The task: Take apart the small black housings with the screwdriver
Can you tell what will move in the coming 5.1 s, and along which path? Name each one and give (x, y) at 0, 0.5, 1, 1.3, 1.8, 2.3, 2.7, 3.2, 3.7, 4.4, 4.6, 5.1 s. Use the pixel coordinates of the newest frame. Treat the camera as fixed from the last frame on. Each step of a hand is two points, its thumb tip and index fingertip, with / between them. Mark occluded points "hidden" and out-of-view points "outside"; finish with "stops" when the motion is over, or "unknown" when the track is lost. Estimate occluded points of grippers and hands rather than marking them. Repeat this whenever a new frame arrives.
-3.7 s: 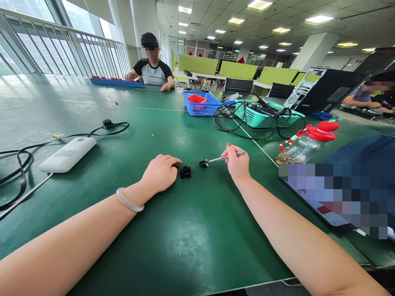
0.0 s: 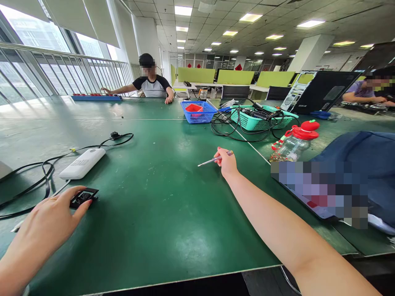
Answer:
silver screwdriver: (215, 160) (215, 159) (208, 170) (199, 185) (203, 185) (198, 187) (209, 171) (204, 169) (206, 168) (201, 175) (207, 167) (213, 162)
small black housing: (84, 197) (100, 201) (187, 178) (186, 178) (187, 179) (185, 176) (187, 177) (186, 178) (186, 177) (186, 177) (187, 177) (183, 173)
left hand: (90, 197)/(85, 190) (102, 201)/(104, 194) (189, 181)/(194, 167) (189, 181)/(193, 174) (190, 182)/(193, 174) (188, 181)/(191, 171) (188, 182)/(191, 168) (188, 183)/(191, 173) (188, 183)/(190, 173) (189, 184)/(191, 172) (188, 183)/(190, 171) (184, 171)/(187, 159)
right hand: (217, 148)/(216, 157) (216, 147)/(215, 158) (206, 156)/(208, 173) (192, 181)/(200, 189) (196, 180)/(202, 190) (186, 194)/(199, 194) (203, 162)/(206, 175) (197, 159)/(202, 174) (201, 155)/(204, 173) (197, 164)/(200, 179) (205, 155)/(205, 170) (216, 150)/(211, 164)

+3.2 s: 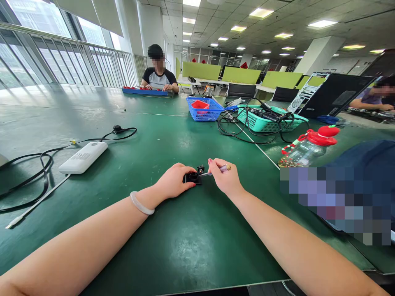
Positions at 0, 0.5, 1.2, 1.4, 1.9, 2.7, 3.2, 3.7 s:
silver screwdriver: (214, 171) (216, 170) (212, 177) (218, 169) (225, 164) (223, 168) (225, 165) (226, 166)
small black housing: (193, 178) (192, 178) (192, 177) (193, 178) (191, 174) (191, 176) (199, 178) (162, 200)
left hand: (195, 184)/(197, 174) (195, 184)/(196, 173) (195, 185)/(197, 173) (195, 184)/(197, 172) (191, 171)/(194, 159) (193, 179)/(195, 174) (205, 184)/(206, 173) (164, 202)/(168, 198)
right hand: (208, 159)/(212, 176) (212, 156)/(214, 175) (208, 165)/(210, 182) (216, 156)/(215, 172) (229, 151)/(222, 166) (224, 152)/(223, 169) (228, 149)/(226, 165) (230, 149)/(227, 166)

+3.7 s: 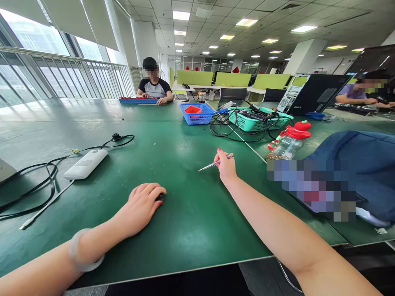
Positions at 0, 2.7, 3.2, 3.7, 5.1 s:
silver screwdriver: (216, 163) (211, 163) (211, 163) (209, 164) (190, 193)
small black housing: hidden hidden hidden (106, 196) (179, 174)
right hand: (218, 148)/(217, 163) (211, 151)/(211, 164) (210, 151)/(210, 164) (208, 152)/(208, 166) (179, 193)/(189, 194)

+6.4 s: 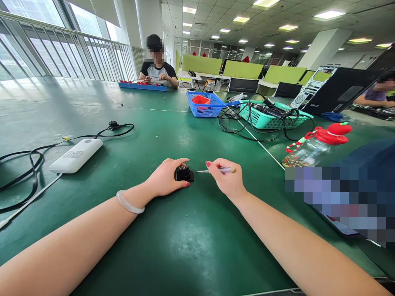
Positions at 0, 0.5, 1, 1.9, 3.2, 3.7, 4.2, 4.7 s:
silver screwdriver: (216, 170) (212, 174) (212, 169) (209, 175) (214, 171) (212, 174) (225, 158) (217, 162)
small black inner module: hidden hidden hidden (203, 159) (203, 159) (203, 159) (203, 159) (193, 165)
left hand: (189, 184)/(189, 160) (188, 181)/(188, 170) (189, 184)/(190, 167) (189, 183)/(192, 171) (190, 184)/(194, 169) (189, 183)/(193, 169) (185, 171)/(190, 159) (171, 171)/(181, 165)
right hand: (207, 162)/(212, 175) (204, 168)/(207, 180) (206, 161)/(206, 172) (199, 169)/(204, 180) (208, 161)/(209, 175) (204, 166)/(207, 178) (222, 150)/(220, 161) (216, 151)/(213, 165)

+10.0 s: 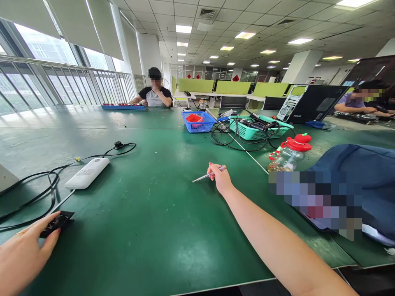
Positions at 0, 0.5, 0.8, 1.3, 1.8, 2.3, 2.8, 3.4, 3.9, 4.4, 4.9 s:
silver screwdriver: (209, 174) (208, 173) (203, 168) (197, 191) (192, 198) (190, 198) (193, 195) (194, 193) (193, 190) (202, 176) (202, 178)
right hand: (208, 162)/(209, 175) (207, 163)/(207, 174) (200, 171)/(198, 170) (191, 189)/(191, 193) (183, 199)/(189, 197) (182, 202)/(190, 201) (187, 197)/(193, 198) (188, 196)/(192, 197) (187, 192)/(190, 194) (197, 171)/(198, 180) (195, 173)/(198, 183)

